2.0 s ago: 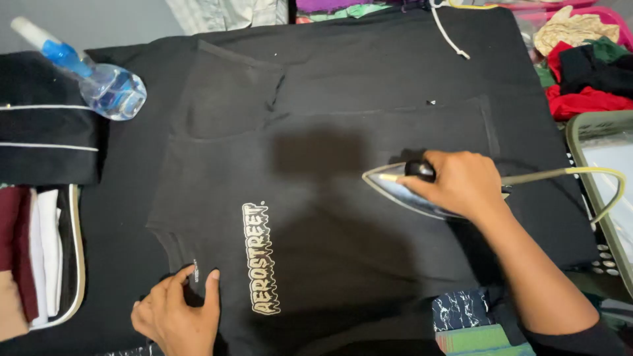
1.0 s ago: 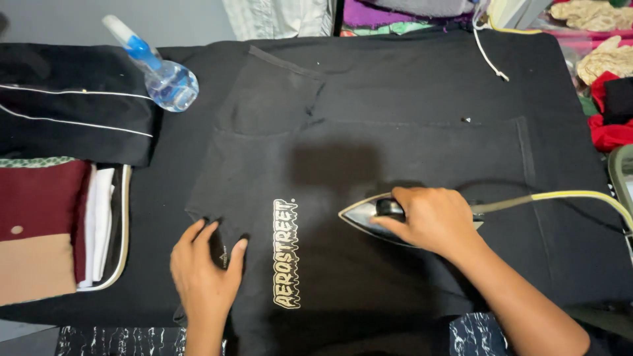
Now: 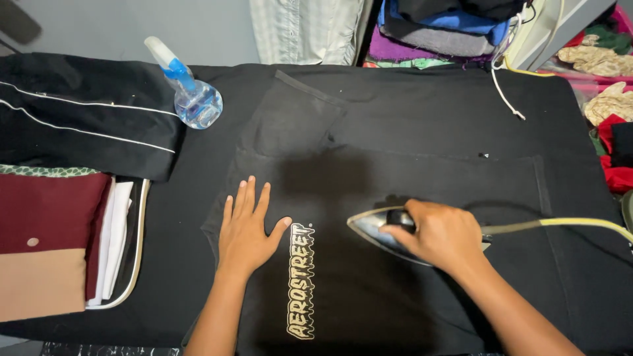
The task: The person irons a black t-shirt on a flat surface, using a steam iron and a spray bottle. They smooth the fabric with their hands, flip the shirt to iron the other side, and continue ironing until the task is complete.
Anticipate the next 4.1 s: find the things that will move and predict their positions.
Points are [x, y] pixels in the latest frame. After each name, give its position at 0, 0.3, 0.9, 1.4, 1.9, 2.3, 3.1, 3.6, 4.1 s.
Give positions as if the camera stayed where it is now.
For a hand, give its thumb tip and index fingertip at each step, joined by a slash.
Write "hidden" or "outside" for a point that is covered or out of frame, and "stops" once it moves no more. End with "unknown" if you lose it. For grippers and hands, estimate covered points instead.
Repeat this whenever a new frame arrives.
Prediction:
steam iron with yellow cord: [408, 229] [403, 228] [397, 219] [383, 204] [348, 197] [313, 192] [273, 180] [272, 184] [264, 191]
black Aerostreet t-shirt: [366, 254] [366, 254] [366, 254] [366, 254] [355, 255] [347, 254] [339, 261] [333, 254] [332, 252]
left hand: [288, 221]/[265, 187] [287, 222]/[264, 188] [285, 223]/[262, 188] [229, 203]/[202, 184] [215, 204]/[206, 210] [214, 208]/[205, 215] [212, 215]/[213, 226] [211, 215]/[211, 227] [209, 223]/[209, 234]
right hand: [391, 233]/[413, 222] [385, 235]/[408, 222] [378, 218]/[403, 209] [362, 201]/[388, 194] [327, 199]/[352, 191] [294, 196]/[314, 185] [247, 179]/[270, 167] [251, 190]/[273, 173] [242, 199]/[261, 182]

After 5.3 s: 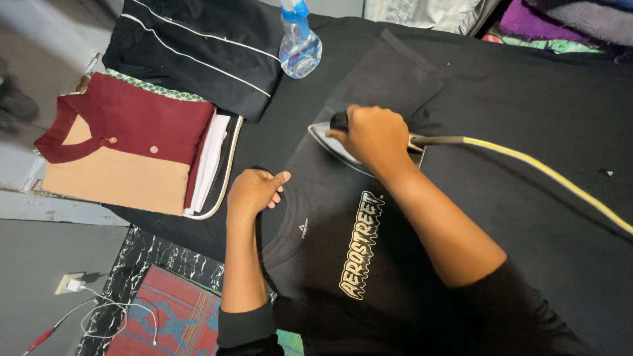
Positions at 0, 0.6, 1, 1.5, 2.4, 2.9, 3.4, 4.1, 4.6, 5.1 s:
steam iron with yellow cord: [358, 141] [353, 149] [344, 161] [357, 155] [394, 192] [378, 188] [362, 190] [341, 177] [357, 159] [403, 175]
black Aerostreet t-shirt: [411, 245] [412, 243] [412, 243] [415, 246] [427, 253] [456, 256] stops
left hand: [283, 179]/[279, 193] [280, 180]/[278, 194] [279, 180]/[278, 193] [278, 179]/[277, 192] [287, 181]/[273, 194] [301, 212]/[285, 197] [322, 223]/[310, 209] [321, 227]/[303, 209] [319, 229]/[302, 208] [335, 210]/[321, 178]
right hand: [334, 137]/[359, 128] [329, 150]/[354, 139] [318, 167]/[340, 153] [329, 153]/[355, 143] [368, 194]/[393, 184] [351, 190]/[377, 178] [334, 196]/[358, 181] [313, 183]/[337, 166] [331, 155]/[356, 145] [378, 170]/[404, 162]

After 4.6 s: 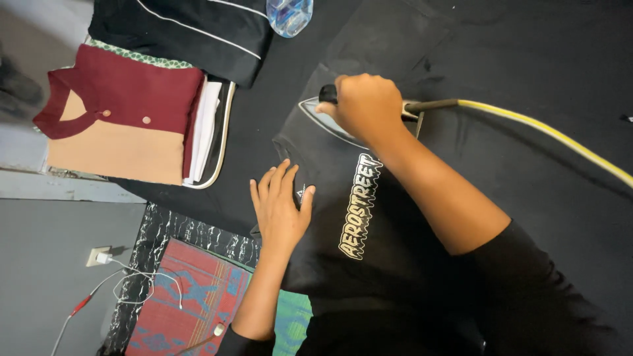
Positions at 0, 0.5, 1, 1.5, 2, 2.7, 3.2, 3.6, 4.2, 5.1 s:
steam iron with yellow cord: [351, 114] [401, 128] [466, 201] [521, 124] [547, 149] [492, 189] [478, 214] [515, 242] [583, 250] outside
left hand: [314, 189]/[296, 168] [330, 169]/[314, 136] [333, 173]/[314, 139] [396, 140]/[379, 101] [395, 135]/[380, 93] [350, 169]/[331, 130] [329, 221]/[307, 205] [300, 215]/[295, 219] [300, 201]/[290, 200] [516, 200]/[516, 147]
right hand: [323, 110]/[350, 98] [373, 123]/[401, 114] [445, 204]/[475, 194] [502, 110]/[537, 110] [525, 142]/[558, 137] [466, 195]/[499, 188] [437, 218]/[469, 206] [474, 247]/[503, 239] [543, 245]/[595, 256] outside

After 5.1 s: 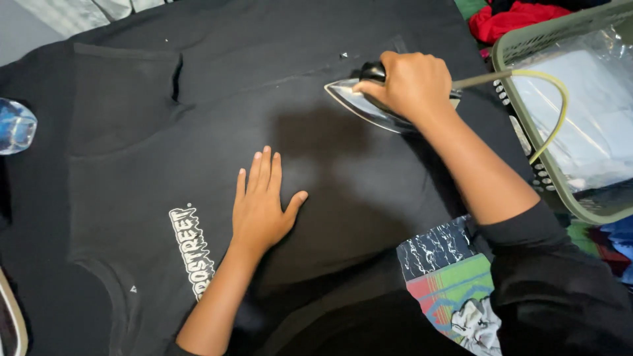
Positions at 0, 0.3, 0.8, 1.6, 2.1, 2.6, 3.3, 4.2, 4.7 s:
steam iron with yellow cord: [384, 97] [381, 93] [394, 74] [408, 114] [432, 158] [434, 157] [376, 195] [351, 213] [398, 182]
left hand: [303, 194]/[273, 155] [282, 156]/[254, 120] [271, 128]/[244, 92] [267, 121]/[241, 88] [263, 119]/[238, 85] [250, 121]/[229, 94] [133, 232]/[99, 207] stops
right hand: [356, 88]/[398, 77] [355, 94]/[392, 72] [370, 70]/[409, 53] [392, 119]/[415, 103] [414, 163]/[441, 149] [416, 155]/[447, 147] [354, 212]/[387, 190] [323, 225]/[353, 211] [374, 177]/[416, 170]

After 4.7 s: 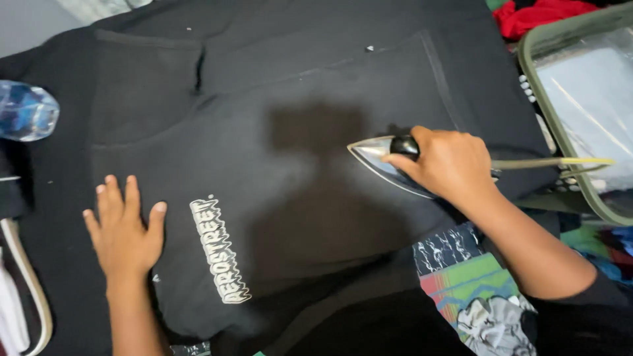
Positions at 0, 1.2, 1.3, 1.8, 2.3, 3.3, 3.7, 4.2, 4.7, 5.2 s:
steam iron with yellow cord: [410, 161] [273, 158] [268, 132] [370, 82] [403, 100] [403, 193] [428, 115] [426, 63] [506, 34] [503, 37]
left hand: [161, 207]/[129, 181] [153, 212]/[115, 186] [153, 209]/[114, 186] [152, 210]/[111, 185] [149, 209]/[110, 185] [143, 202]/[103, 178] [145, 206]/[104, 183] [149, 202]/[105, 184] [150, 201]/[104, 180] [152, 206]/[106, 184]
right hand: [388, 156]/[428, 150] [245, 166]/[268, 143] [239, 137]/[266, 117] [342, 75]/[386, 58] [382, 99]/[415, 82] [380, 208]/[412, 195] [408, 97]/[445, 96] [416, 32]/[449, 36] outside/[542, 6] [551, 15]/[539, 22]

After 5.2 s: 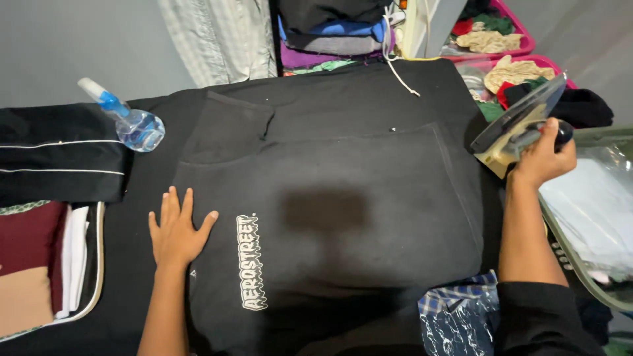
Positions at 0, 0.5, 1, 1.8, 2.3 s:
steam iron with yellow cord: [519, 133] [521, 151] [527, 163] [527, 176] [527, 176]
black Aerostreet t-shirt: [326, 232] [326, 232] [326, 232] [326, 232] [325, 245]
left hand: [214, 216]/[186, 192] [211, 211]/[183, 189] [199, 198]/[184, 187] [205, 146]/[183, 145] [215, 140]/[203, 144]
right hand: [557, 122]/[548, 126] [554, 157]/[540, 159] [546, 181]/[556, 175] [421, 149]/[415, 129] [423, 148]/[422, 145]

